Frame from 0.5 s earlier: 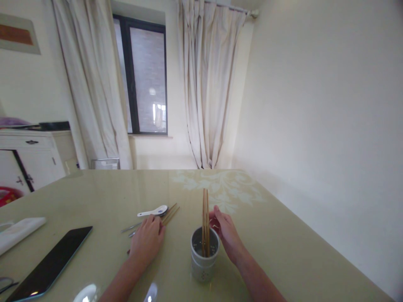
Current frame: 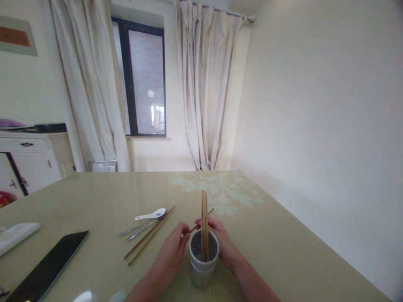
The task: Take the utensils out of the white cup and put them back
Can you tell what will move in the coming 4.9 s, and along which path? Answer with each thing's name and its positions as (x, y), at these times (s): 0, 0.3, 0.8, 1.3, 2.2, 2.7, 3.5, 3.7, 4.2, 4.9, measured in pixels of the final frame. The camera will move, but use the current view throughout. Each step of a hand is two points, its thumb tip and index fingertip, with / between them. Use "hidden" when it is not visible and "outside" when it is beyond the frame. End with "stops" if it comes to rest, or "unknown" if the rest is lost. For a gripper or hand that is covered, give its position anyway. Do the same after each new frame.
white ceramic spoon: (152, 216) (152, 216) (152, 216) (152, 216) (152, 216) (152, 216) (152, 216) (152, 216) (156, 215) (196, 226)
dark wooden chopstick: (198, 225) (238, 201) (214, 221) (206, 224) hidden hidden hidden hidden hidden hidden
light wooden chopstick: (150, 238) (150, 238) (173, 226) (184, 223) (188, 226) (243, 204) (213, 214) stops
dark wooden chopstick: (149, 232) (149, 232) (149, 232) (149, 232) (149, 232) (164, 215) (196, 227) (230, 206) (215, 218) (221, 214)
left hand: (189, 231)/(190, 236) (164, 224)/(166, 226) (164, 231)/(164, 237) (178, 228)/(179, 231) (186, 231)/(190, 229) (154, 227)/(158, 227) (191, 235)/(193, 235) (164, 220)/(170, 217) (148, 221)/(149, 222) (175, 236)/(182, 231)
right hand: (201, 220)/(197, 223) (248, 196)/(244, 196) (218, 207)/(210, 206) (205, 219)/(206, 221) (209, 212)/(205, 225) (252, 198)/(245, 199) (203, 217)/(201, 227) (237, 200)/(232, 202) (221, 206)/(217, 207) (228, 226)/(219, 226)

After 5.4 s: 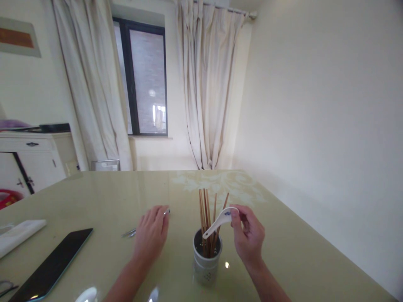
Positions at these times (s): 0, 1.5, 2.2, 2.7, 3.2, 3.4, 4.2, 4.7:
white ceramic spoon: (220, 221) (209, 247) stops
long metal spoon: hidden (230, 216) (217, 223) (200, 219) stops
metal spoon: hidden (159, 217) (163, 221) (177, 224) (199, 237) (218, 221) (218, 222) (209, 226)
left hand: (164, 219)/(167, 211) (156, 221)/(157, 214) (158, 222)/(159, 225) (169, 228)/(175, 224) (185, 244)/(194, 240) (187, 239)/(195, 235) (198, 256)/(198, 230) (200, 257)/(200, 229)
right hand: (232, 212)/(227, 210) (249, 203)/(240, 206) (221, 213)/(221, 211) (214, 224)/(213, 218) (209, 243)/(202, 233) (241, 211)/(236, 211) (223, 213)/(220, 214) (223, 211)/(224, 215)

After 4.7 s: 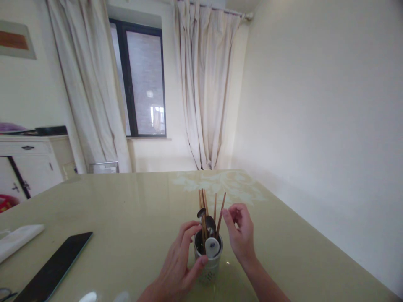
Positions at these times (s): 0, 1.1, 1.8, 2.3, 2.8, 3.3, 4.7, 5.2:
white utensil cup: (208, 260) (208, 257) (204, 245) (202, 239) (215, 221) (253, 210) stops
metal spoon: (210, 226) (209, 224) (259, 192) stops
left hand: (202, 256)/(201, 228) (207, 260)/(207, 232) (204, 253)/(195, 219) (203, 253)/(199, 231) (194, 250)/(192, 225) (193, 248)/(193, 227) (204, 259)/(211, 250) (205, 262)/(211, 253)
right hand: (224, 210)/(225, 214) (209, 219)/(204, 218) (214, 211)/(204, 219) (210, 229)/(202, 209) (210, 220)/(218, 204) (247, 204)/(261, 196) (182, 252)/(184, 250) (184, 249)/(185, 247)

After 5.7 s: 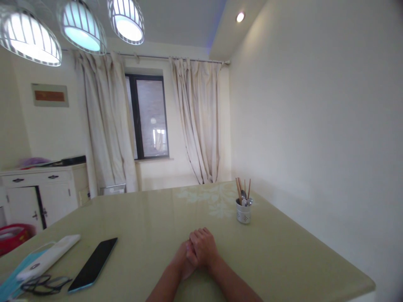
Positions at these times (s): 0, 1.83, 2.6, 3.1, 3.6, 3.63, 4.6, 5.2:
white utensil cup: (244, 212) (188, 251) (190, 247) stops
bunch of wooden chopsticks: (241, 190) (241, 190) (188, 216) (190, 217) (184, 212) (183, 211) (164, 210) (169, 231)
left hand: (204, 252)/(208, 250) (173, 215)/(185, 219) (195, 212)/(198, 212) (199, 218)/(199, 222) (190, 213)/(193, 220) (188, 213)/(192, 218) (166, 210)/(166, 213) (174, 226)/(169, 234)
right hand: (188, 245)/(190, 243) (182, 263)/(190, 233) (193, 208)/(193, 211) (196, 213)/(194, 210) (205, 214)/(186, 221) (205, 214)/(185, 222) (208, 214)/(187, 225) (207, 213)/(187, 225)

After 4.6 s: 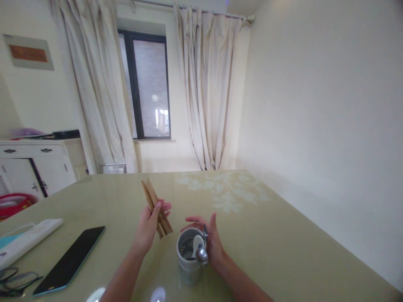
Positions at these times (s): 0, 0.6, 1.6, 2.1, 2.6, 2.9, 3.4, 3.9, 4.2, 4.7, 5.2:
white utensil cup: (191, 258) (191, 258) (191, 258) (202, 257) (210, 257) stops
long metal spoon: (201, 256) (201, 256) (201, 256) (201, 256) (201, 256) (201, 256) (201, 256) (214, 249) (217, 229) (221, 202) (203, 208)
metal spoon: (205, 234) (205, 234) (205, 234) (210, 217) (204, 212) (179, 207) (162, 216) (164, 214) (168, 212) (177, 213) (168, 226)
bunch of wooden chopsticks: (157, 209) (164, 234) (175, 215) (175, 215) (175, 215) (175, 215) (175, 215) (166, 233) (169, 226) (178, 223) (170, 237)
left hand: (163, 200)/(163, 202) (172, 217)/(166, 224) (181, 217)/(184, 215) (197, 267)/(205, 230) (195, 221)/(197, 214) (179, 211)/(181, 216) (155, 220)/(157, 223) (168, 220)/(160, 218) (173, 226)/(169, 219) (178, 227)/(178, 219) (187, 223)/(194, 215)
right hand: (214, 211)/(187, 220) (214, 211)/(188, 221) (208, 238)/(200, 221) (220, 206)/(214, 199) (211, 209)/(206, 201) (218, 204)/(210, 200) (237, 270)/(212, 236) (220, 262)/(217, 248) (227, 221)/(226, 222) (237, 197)/(237, 195) (220, 205)/(221, 205)

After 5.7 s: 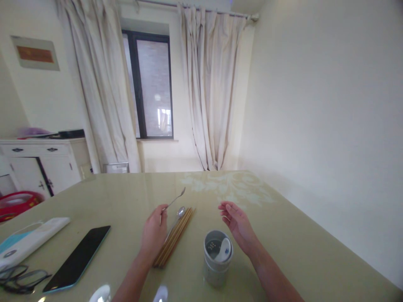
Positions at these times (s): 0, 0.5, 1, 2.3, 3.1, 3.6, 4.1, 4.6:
white ceramic spoon: (224, 250) (224, 250) (224, 250) (218, 244) (218, 231) (195, 212) (172, 210) (173, 211)
long metal spoon: (171, 202) (166, 217) (171, 219) stops
left hand: (165, 211)/(169, 208) (158, 220)/(163, 221) (161, 222)/(163, 224) (168, 220)/(171, 219) (207, 229)/(212, 234) (185, 210)/(185, 213) (163, 207)/(164, 210) (165, 214)/(167, 212)
right hand: (226, 205)/(223, 204) (229, 208)/(226, 211) (229, 245)/(223, 230) (213, 232)/(216, 227) (224, 217)/(226, 213) (215, 211)/(217, 209) (211, 217)/(212, 214) (226, 210)/(211, 213)

